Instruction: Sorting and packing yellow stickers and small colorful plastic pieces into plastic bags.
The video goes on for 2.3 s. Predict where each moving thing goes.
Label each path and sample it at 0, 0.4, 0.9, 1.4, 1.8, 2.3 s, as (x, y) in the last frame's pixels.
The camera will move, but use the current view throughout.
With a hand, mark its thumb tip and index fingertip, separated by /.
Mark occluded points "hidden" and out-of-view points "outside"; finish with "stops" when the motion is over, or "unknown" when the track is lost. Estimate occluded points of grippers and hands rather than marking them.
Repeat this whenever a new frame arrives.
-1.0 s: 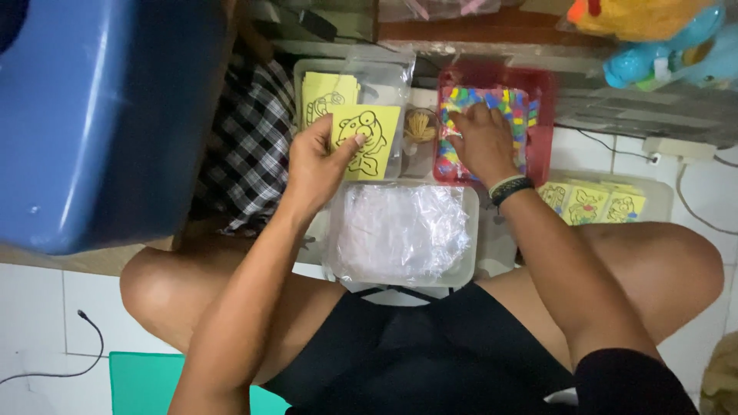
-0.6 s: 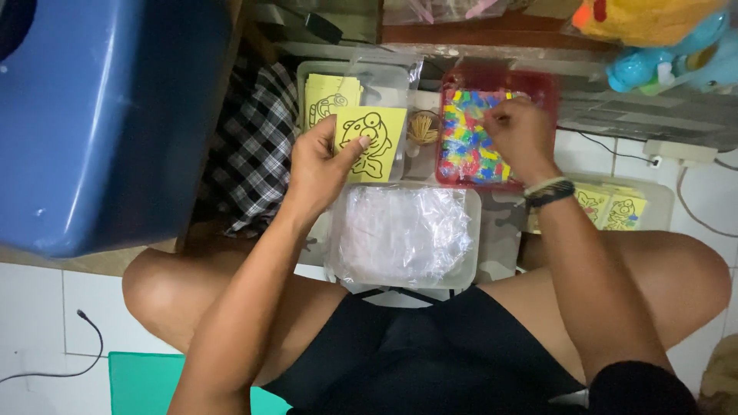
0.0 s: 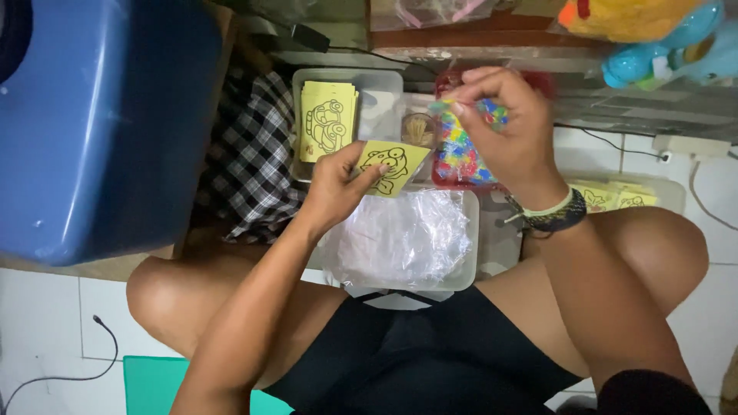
yellow cartoon sticker in clear plastic bag: (389, 167) (388, 169) (383, 159) (362, 147) (347, 137) (351, 139)
small strip of colorful plastic pieces: (444, 107) (415, 140) (384, 175) (374, 163) (368, 153) (371, 157)
left hand: (384, 170)/(381, 163) (381, 174)/(381, 166) (376, 166)/(377, 156) (358, 147)/(350, 142) (345, 136)/(338, 130) (347, 140)/(344, 134)
right hand: (454, 106)/(460, 104) (424, 142)/(424, 133) (437, 128)/(423, 102) (438, 148)/(427, 131) (431, 142)/(428, 142) (424, 129)/(426, 131)

